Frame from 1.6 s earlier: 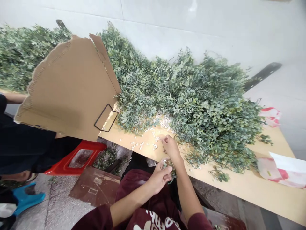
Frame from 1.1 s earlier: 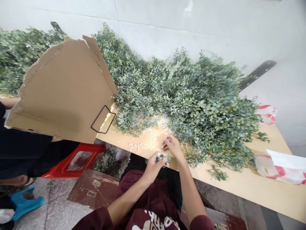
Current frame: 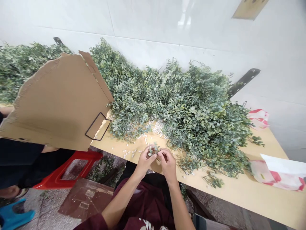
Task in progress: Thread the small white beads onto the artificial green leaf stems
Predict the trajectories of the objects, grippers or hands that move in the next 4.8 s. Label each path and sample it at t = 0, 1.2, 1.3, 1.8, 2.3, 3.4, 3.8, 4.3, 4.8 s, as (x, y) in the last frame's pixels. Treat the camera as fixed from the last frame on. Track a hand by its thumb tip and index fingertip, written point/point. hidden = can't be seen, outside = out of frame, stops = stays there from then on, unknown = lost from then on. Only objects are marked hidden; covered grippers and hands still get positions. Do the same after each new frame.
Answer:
green artificial leaf sprig: (153, 151) (157, 155) (158, 155) (159, 154) (156, 154) (154, 150) (155, 153) (157, 158) (156, 158)
left hand: (157, 154)/(155, 147) (162, 160)/(158, 158) (162, 160)/(159, 160) (161, 157)/(159, 159) (158, 156)/(158, 158) (155, 149)/(156, 150) (157, 152)/(159, 151) (160, 157)/(163, 161) (159, 158)/(162, 162)
right hand: (160, 154)/(159, 154) (164, 157)/(162, 156) (164, 157)/(163, 157) (164, 157)/(163, 157) (166, 156)/(164, 157) (164, 158)/(163, 160) (166, 156)/(165, 159) (164, 153)/(163, 158) (163, 154)/(163, 158)

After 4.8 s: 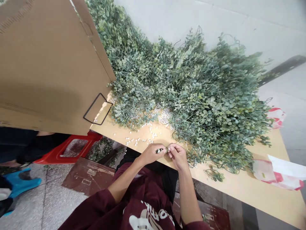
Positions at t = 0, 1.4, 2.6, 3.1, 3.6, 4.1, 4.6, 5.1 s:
green artificial leaf sprig: (162, 150) (161, 149) (161, 151) (159, 149) (156, 146) stops
left hand: (166, 151)/(167, 154) (167, 149)/(167, 155) (163, 152)/(164, 152) (163, 150)/(164, 148) (162, 146)/(162, 147) (162, 146)/(161, 148) stops
right hand: (170, 146)/(169, 150) (168, 146)/(167, 149) (159, 135)/(159, 136) (165, 138)/(167, 137) (167, 145)/(166, 144) stops

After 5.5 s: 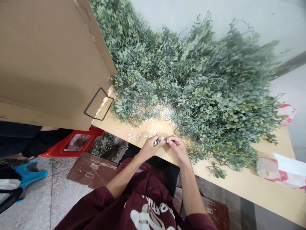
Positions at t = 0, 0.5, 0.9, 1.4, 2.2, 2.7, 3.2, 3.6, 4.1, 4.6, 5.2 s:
green artificial leaf sprig: (158, 141) (159, 141) (159, 141) (159, 142) (159, 144) (159, 167) hidden hidden hidden hidden hidden
green artificial leaf sprig: hidden hidden hidden hidden hidden hidden hidden hidden (263, 5) (173, 150) (148, 150)
left hand: (164, 142)/(162, 143) (164, 142)/(163, 143) (164, 142)/(163, 144) (164, 142)/(163, 144) (165, 145)/(164, 145) (168, 157)/(172, 150) (219, 95)/(222, 95) (216, 90)/(215, 90) outside/(271, 5) (163, 143)/(164, 145) (152, 149)/(154, 141)
right hand: (168, 141)/(167, 141) (168, 141)/(167, 141) (168, 141)/(167, 141) (167, 141)/(165, 141) (171, 140)/(165, 141) (174, 139)/(167, 139) (176, 138)/(168, 139) (175, 138)/(168, 139) (176, 138)/(169, 140) (175, 152)/(169, 139) (165, 150)/(162, 148)

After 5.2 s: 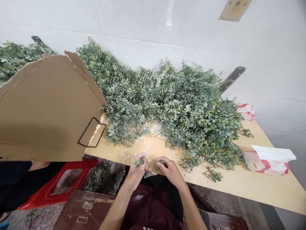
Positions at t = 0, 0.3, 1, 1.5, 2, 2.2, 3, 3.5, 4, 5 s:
green artificial leaf sprig: (142, 165) (140, 168) (136, 162) (140, 163) (157, 154) (159, 153) (159, 150) stops
left hand: (145, 164)/(146, 156) (143, 171)/(143, 162) (137, 165)/(137, 162) (142, 164)/(143, 159) (154, 154)/(158, 150) (157, 149)/(159, 152) stops
right hand: (158, 163)/(156, 162) (156, 162)/(154, 162) (147, 155)/(144, 151) (151, 151)/(151, 152) (163, 152)/(162, 150) (164, 150)/(163, 150) (161, 144)/(161, 146) stops

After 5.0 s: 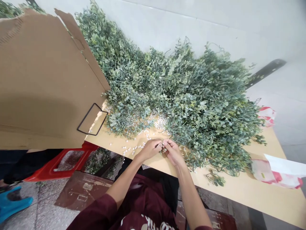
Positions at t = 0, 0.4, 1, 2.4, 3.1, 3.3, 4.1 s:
green artificial leaf sprig: (163, 148) (163, 148) (161, 154) (156, 153) stops
left hand: (162, 144)/(162, 150) (161, 144)/(160, 150) (166, 159)/(162, 155) (159, 153)/(160, 152) stops
right hand: (164, 142)/(163, 144) (164, 143)/(164, 143) (154, 135)/(153, 136) (167, 149)/(167, 150) (163, 150)/(163, 152) stops

